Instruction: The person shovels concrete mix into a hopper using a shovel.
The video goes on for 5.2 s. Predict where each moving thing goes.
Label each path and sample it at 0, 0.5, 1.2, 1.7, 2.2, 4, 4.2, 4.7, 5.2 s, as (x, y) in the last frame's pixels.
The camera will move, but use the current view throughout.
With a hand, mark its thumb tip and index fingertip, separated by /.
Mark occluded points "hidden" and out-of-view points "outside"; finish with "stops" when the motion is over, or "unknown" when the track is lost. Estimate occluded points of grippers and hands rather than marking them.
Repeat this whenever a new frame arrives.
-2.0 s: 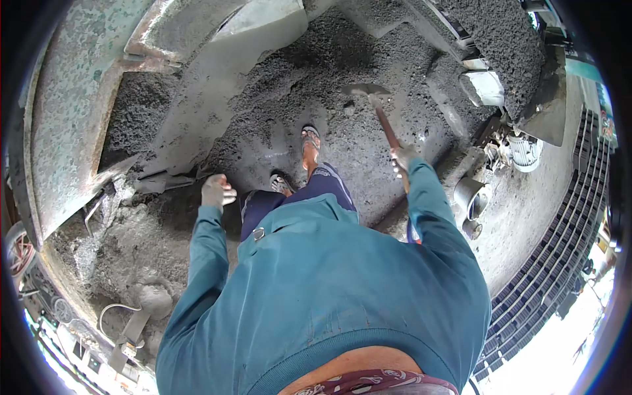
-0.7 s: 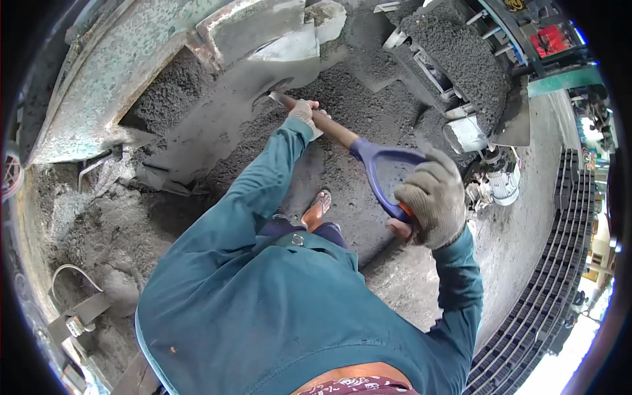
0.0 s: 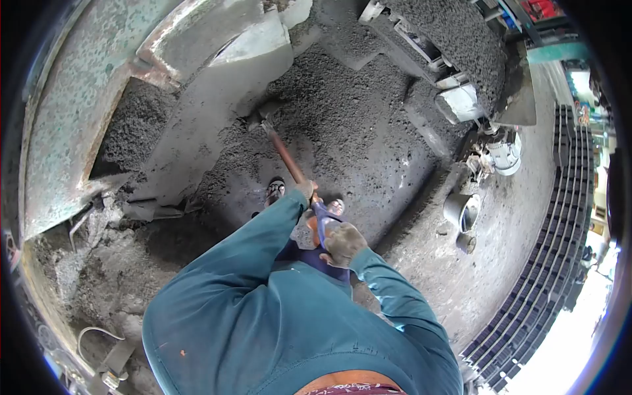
shovel with wooden shaft and blue D-grip: (293, 169) (349, 172) (321, 173) (302, 209) (442, 165) (300, 290) (299, 290) (321, 286) (362, 266)
left hand: (315, 183)/(314, 184) (348, 168)/(348, 173) (329, 173)/(328, 175) (310, 205)/(308, 210) (456, 176)/(446, 179) (116, 384)/(113, 386) (114, 381)/(113, 385) (114, 367)/(113, 370) (319, 215)/(324, 221)
right hand: (325, 253)/(336, 244) (410, 250)/(414, 245) (378, 227)/(379, 226) (353, 280)/(354, 278) (405, 294)/(402, 291) (323, 282)/(324, 282) (329, 289)/(332, 282) (343, 289)/(346, 285) (436, 333)/(442, 319)

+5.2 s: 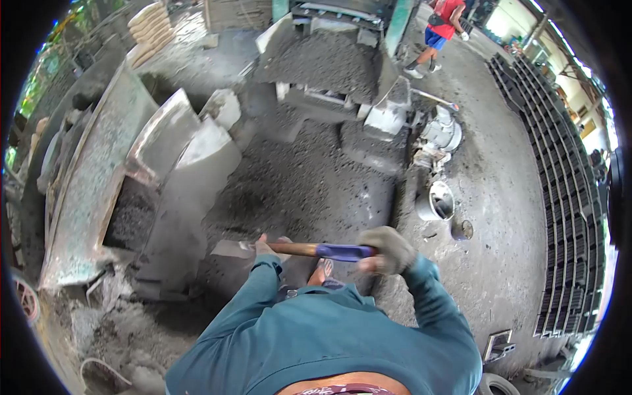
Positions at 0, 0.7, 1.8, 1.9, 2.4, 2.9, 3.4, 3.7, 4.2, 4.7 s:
shovel with wooden shaft and blue D-grip: (288, 249) (371, 147) (338, 77) (338, 72) (370, 143) (354, 99) (377, 78) (386, 75) (337, 29) (346, 111)
left hand: (262, 237)/(272, 244) (379, 131)/(376, 139) (346, 70)/(342, 71) (345, 61)/(342, 63) (381, 121)/(377, 125) (364, 89)/(360, 90) (372, 53)/(375, 64) (374, 61)/(395, 74) (320, 39)/(335, 43) (341, 82)/(350, 84)
right hand: (359, 264)/(364, 251) (426, 273)/(425, 273) (365, 165)/(365, 167) (361, 140)/(361, 142) (402, 293)/(403, 293) (365, 205)/(367, 207) (458, 203)/(469, 203) (594, 124)/(593, 132) outside (421, 200)/(421, 202)

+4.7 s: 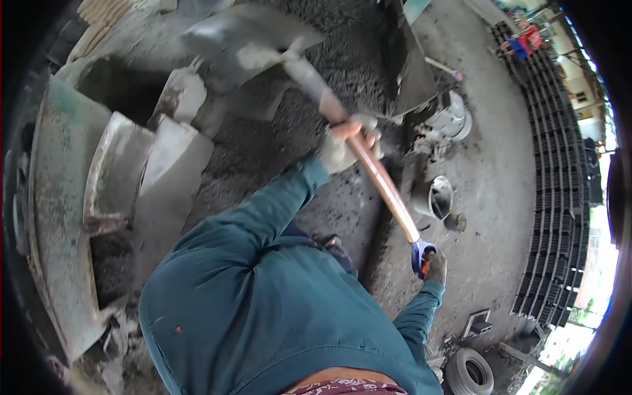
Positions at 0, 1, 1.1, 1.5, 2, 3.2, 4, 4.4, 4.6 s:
shovel with wooden shaft and blue D-grip: (353, 141) (337, 207) (303, 194) (285, 211) (284, 185) (284, 173) (292, 203) (331, 226) (272, 211)
left hand: (357, 125)/(371, 126) (342, 200)/(343, 205) (309, 188)/(310, 191) (281, 204)/(283, 208) (312, 182)/(309, 189) (284, 168)/(285, 170) (316, 197)/(319, 205) (337, 220)/(338, 223) (278, 205)/(278, 207)
right hand: (428, 249)/(428, 247) (411, 227)/(411, 228) (376, 210)/(379, 210) (351, 231)/(351, 228) (364, 249)/(362, 248) (352, 183)/(354, 179) (380, 250)/(380, 252) (401, 248)/(403, 246) (339, 225)/(340, 222)

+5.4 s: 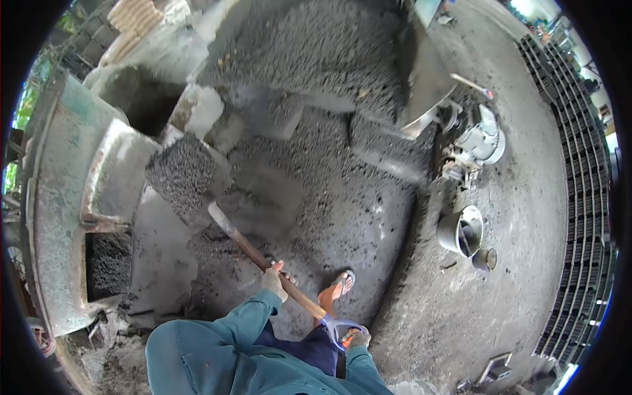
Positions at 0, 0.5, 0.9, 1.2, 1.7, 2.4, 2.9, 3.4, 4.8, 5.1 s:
shovel with wooden shaft and blue D-grip: (260, 261) (295, 254) (313, 293) (254, 276) (263, 292) (288, 278) (225, 368) (205, 369) (268, 369) (298, 319)
left hand: (283, 261)/(282, 267) (315, 249)/(314, 258) (320, 287)/(321, 290) (261, 270)/(261, 274) (277, 289)/(278, 293) (299, 263)/(300, 268) (188, 349)/(191, 351) unknown
right hand: (351, 328)/(352, 325) (392, 309)/(393, 310) (386, 327)/(388, 326) (311, 306)/(313, 303) (353, 339)/(356, 336) (404, 305)/(405, 305) (247, 369)/(248, 359) (198, 359)/(199, 355) (294, 378)/(304, 370) outside/(359, 392)

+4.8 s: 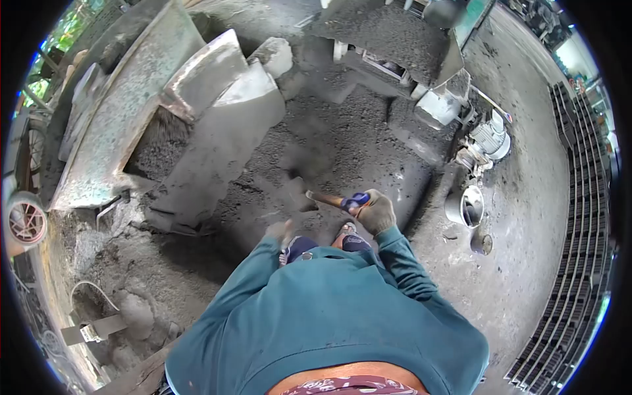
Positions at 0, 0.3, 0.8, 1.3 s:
shovel with wooden shaft and blue D-grip: (330, 199) (358, 170) (331, 116) (324, 119)
left hand: (296, 217)/(298, 230) (357, 163)/(357, 168) (335, 119)/(335, 121) (334, 127)/(337, 132)
right hand: (350, 209)/(359, 204) (408, 204)/(410, 197) (388, 131)/(392, 127) (367, 114)/(371, 109)

